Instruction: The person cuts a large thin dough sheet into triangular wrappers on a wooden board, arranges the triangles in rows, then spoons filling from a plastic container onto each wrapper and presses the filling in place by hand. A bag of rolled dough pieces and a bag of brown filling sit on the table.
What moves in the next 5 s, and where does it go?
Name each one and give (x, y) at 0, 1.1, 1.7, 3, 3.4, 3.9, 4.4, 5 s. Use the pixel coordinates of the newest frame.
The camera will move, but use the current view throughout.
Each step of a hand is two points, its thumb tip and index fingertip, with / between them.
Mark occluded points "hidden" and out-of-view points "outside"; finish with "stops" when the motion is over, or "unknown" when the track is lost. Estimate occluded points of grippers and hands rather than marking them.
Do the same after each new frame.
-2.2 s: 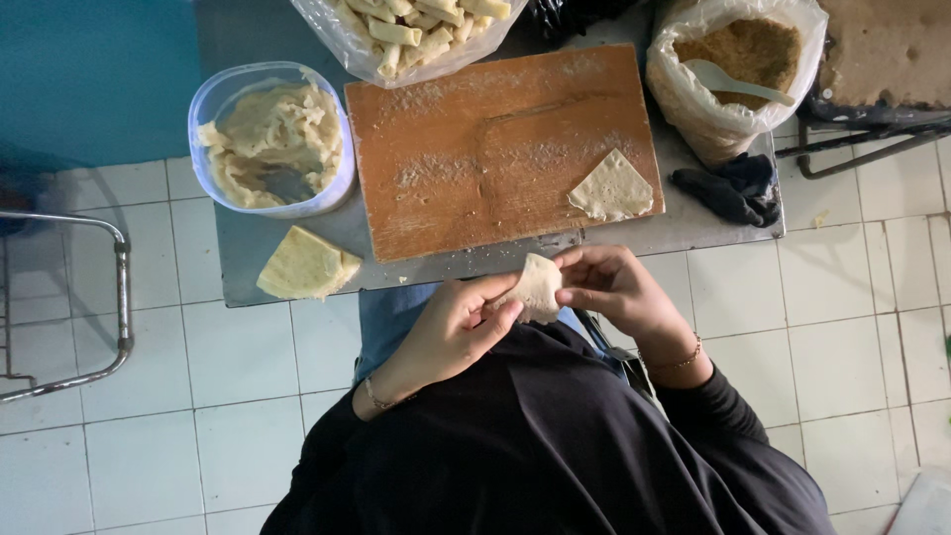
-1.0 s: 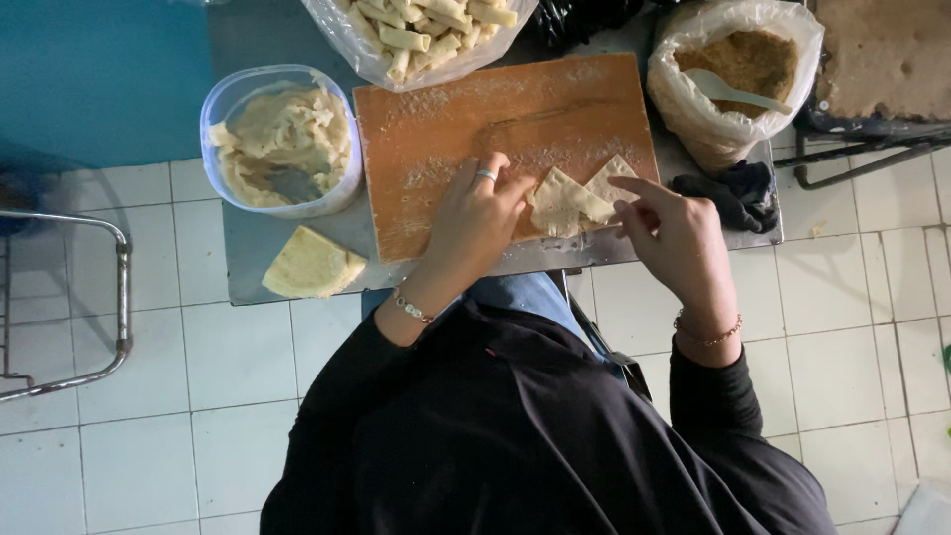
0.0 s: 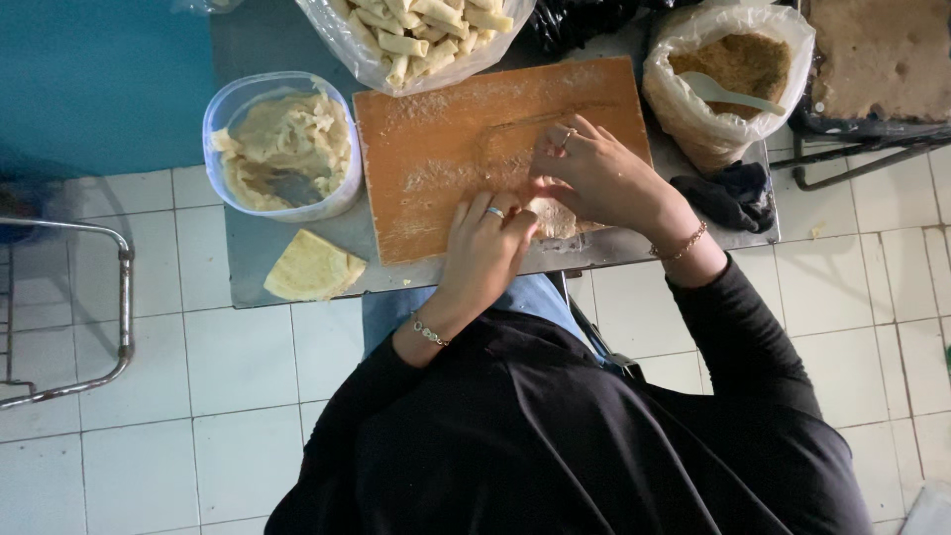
stack of pale yellow dough wrappers: (314, 267) (324, 263) (439, 242) (477, 225) (478, 214) (488, 209) (492, 202) (482, 229)
left hand: (534, 230)/(532, 221) (322, 273)/(287, 260) (430, 238)/(404, 214) (486, 269)/(504, 245) (469, 264)/(478, 230) (468, 255)/(462, 212) (473, 252)/(473, 217) (437, 228)/(406, 176)
right hand: (542, 194)/(539, 180) (557, 216)/(552, 203) (471, 267)/(475, 249) (498, 245)/(499, 236) (486, 249)/(497, 233) (505, 220)/(513, 225) (488, 219)/(500, 221) (554, 181)/(570, 198)

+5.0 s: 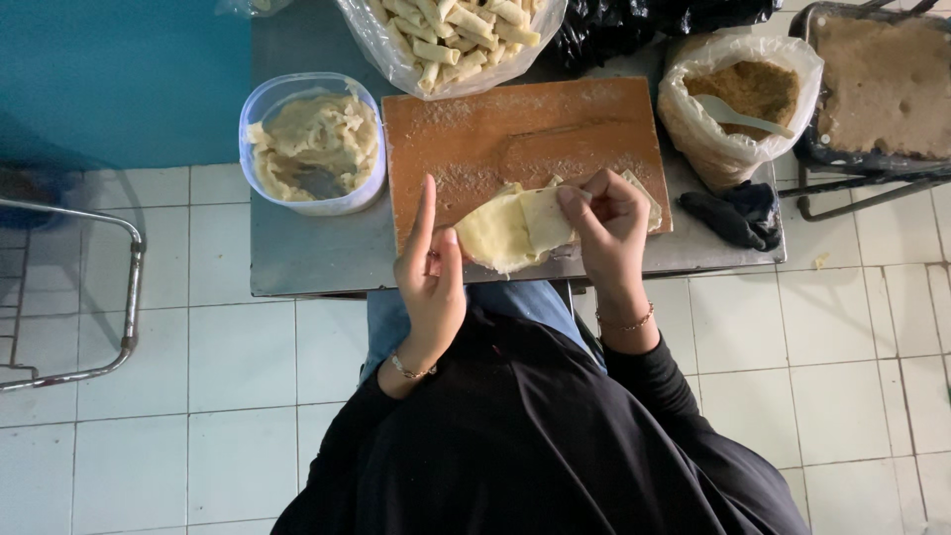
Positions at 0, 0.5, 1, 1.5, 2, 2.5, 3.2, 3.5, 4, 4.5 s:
stack of pale yellow dough wrappers: (495, 233) (487, 232) (448, 200) (379, 204) (445, 209) (461, 241) (477, 217) (478, 217) (481, 216) (494, 213)
triangular dough wrapper: (547, 217) (563, 211) (597, 183) (516, 206) (505, 196) stops
left hand: (451, 231)/(425, 179) (433, 234)/(408, 181) (395, 231)/(367, 186) (323, 236)/(279, 200) (389, 228)/(367, 184) (409, 211)/(409, 174) (516, 262)/(425, 174) (509, 263)/(435, 178) (510, 265)/(443, 183) (506, 257)/(462, 192)
right hand: (566, 192)/(581, 210) (596, 187)/(610, 203) (643, 170)/(642, 191) (491, 203)/(507, 206) (490, 230)/(506, 208) (498, 283)/(494, 266) (527, 235)/(531, 234) (529, 253)/(532, 244) (522, 256)/(528, 232) (522, 233)/(525, 221)

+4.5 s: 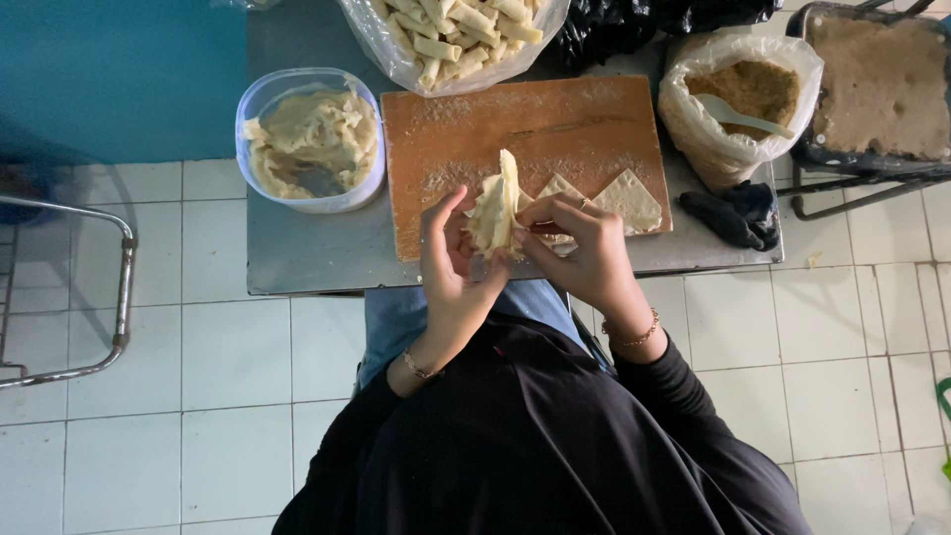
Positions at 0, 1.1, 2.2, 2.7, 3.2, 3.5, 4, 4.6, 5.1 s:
stack of pale yellow dough wrappers: (493, 211) (470, 229) (329, 226) (464, 232) (530, 270) (509, 256) (497, 226) (557, 244) (638, 118)
triangular dough wrapper: hidden (506, 233) (426, 213) stops
triangular dough wrapper: hidden hidden hidden hidden hidden hidden (451, 226) (466, 230) (556, 97)
left hand: (505, 255)/(461, 190) (469, 246)/(457, 227) (320, 253)/(303, 262) (463, 274)/(422, 281) (511, 284)/(491, 232) (478, 253)/(456, 219) (461, 244)/(435, 208) (440, 231)/(423, 207) (523, 119)/(523, 85)
right hand: (521, 232)/(524, 219) (509, 218)/(516, 217) (439, 241)/(427, 229) (491, 234)/(478, 192) (529, 245)/(538, 232) (505, 245)/(511, 217) (503, 231)/(499, 205) (567, 227)/(537, 210) (658, 115)/(639, 88)

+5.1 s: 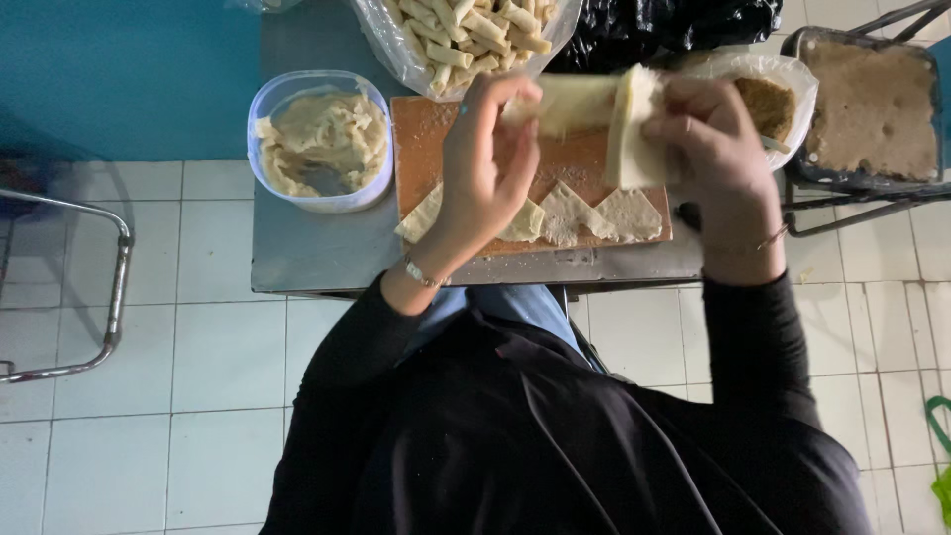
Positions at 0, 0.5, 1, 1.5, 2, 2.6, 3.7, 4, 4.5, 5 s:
stack of pale yellow dough wrappers: (639, 131) (645, 154) (634, 170) (508, 241) (493, 261) (420, 268) (486, 228) (492, 234) (450, 225) (427, 218)
triangular dough wrapper: (565, 104) (589, 132) (618, 123) stops
triangular dough wrapper: hidden hidden hidden hidden hidden hidden (525, 246) (521, 244) (592, 185) (535, 129)
left hand: (528, 127)/(530, 94) (491, 188)/(480, 152) (525, 237)/(528, 212) (488, 242)/(486, 228) (473, 256)/(487, 219) (394, 252)/(422, 233) (493, 247)/(492, 209) (495, 244)/(496, 237) (446, 224)/(423, 204) (417, 224)/(405, 195)
right hand: (658, 128)/(640, 102) (647, 143)/(641, 135) (636, 174)/(637, 140) (548, 237)/(518, 201) (520, 270)/(507, 248) (457, 324)/(453, 294) (514, 262)/(515, 233) (520, 234)/(528, 232) (614, 165)/(615, 173) (546, 153)/(548, 151)

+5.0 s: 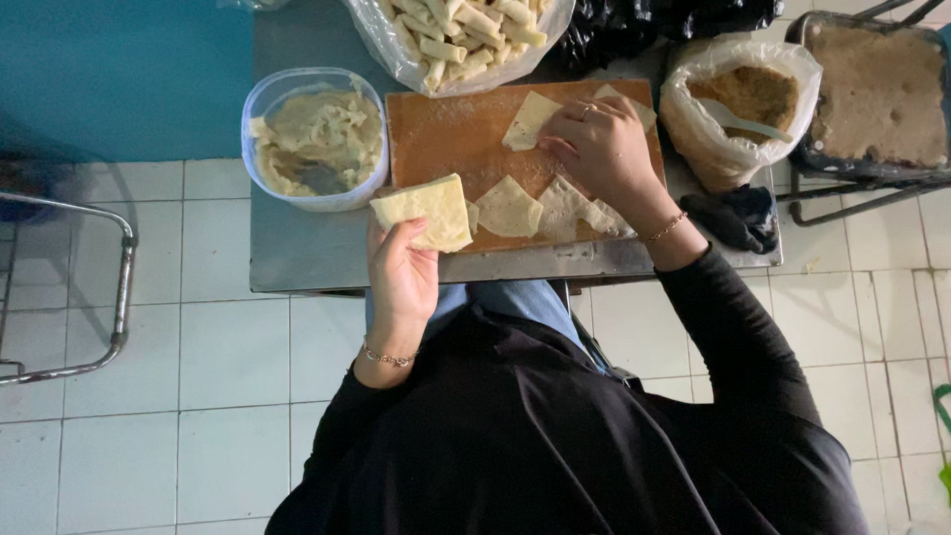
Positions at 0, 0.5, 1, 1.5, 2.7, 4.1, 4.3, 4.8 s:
stack of pale yellow dough wrappers: (426, 214) (442, 210) (470, 225) (471, 227) (483, 239) (488, 235) stops
left hand: (416, 221)/(404, 191) (425, 212)/(433, 181) (424, 244)/(462, 200) (482, 262)/(466, 203) (488, 239)/(467, 220) (496, 249)/(468, 233) (485, 233)/(459, 208) (478, 245)/(475, 225)
right hand: (546, 147)/(547, 144) (529, 180)/(530, 162) (475, 260)/(482, 243) (489, 249)/(483, 237) (499, 236)/(497, 227) (514, 240)/(509, 229) (516, 233)/(515, 226) (496, 239)/(509, 227)

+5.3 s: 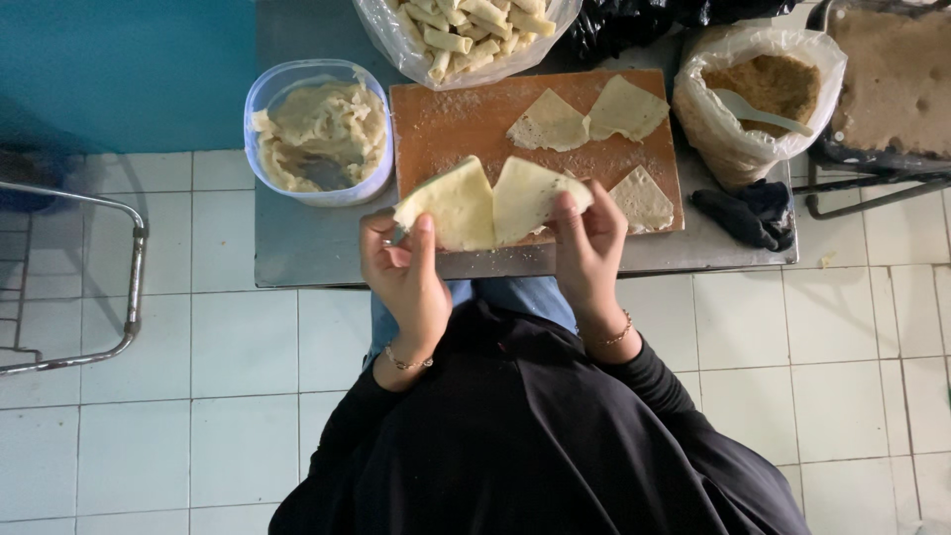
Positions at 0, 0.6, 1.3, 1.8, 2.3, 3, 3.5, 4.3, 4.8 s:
stack of pale yellow dough wrappers: (450, 207) (375, 225) (373, 234) (369, 232) (367, 238) (356, 235) stops
triangular dough wrapper: (535, 199) (530, 135) (468, 136) stops
left hand: (424, 223)/(406, 221) (344, 228)/(323, 223) (350, 247)/(321, 235) (351, 246)/(327, 224) (372, 243)/(334, 223) (467, 258)/(459, 213) (468, 259)/(459, 215) (462, 266)/(455, 219) (460, 261)/(441, 219)
right hand: (564, 196)/(557, 203) (539, 125)/(547, 112) (482, 106)/(482, 99) (441, 140)/(427, 127) (372, 153)/(361, 129) (475, 219)/(450, 170) (479, 228)/(473, 195) (452, 266)/(469, 210) (446, 277)/(443, 218)

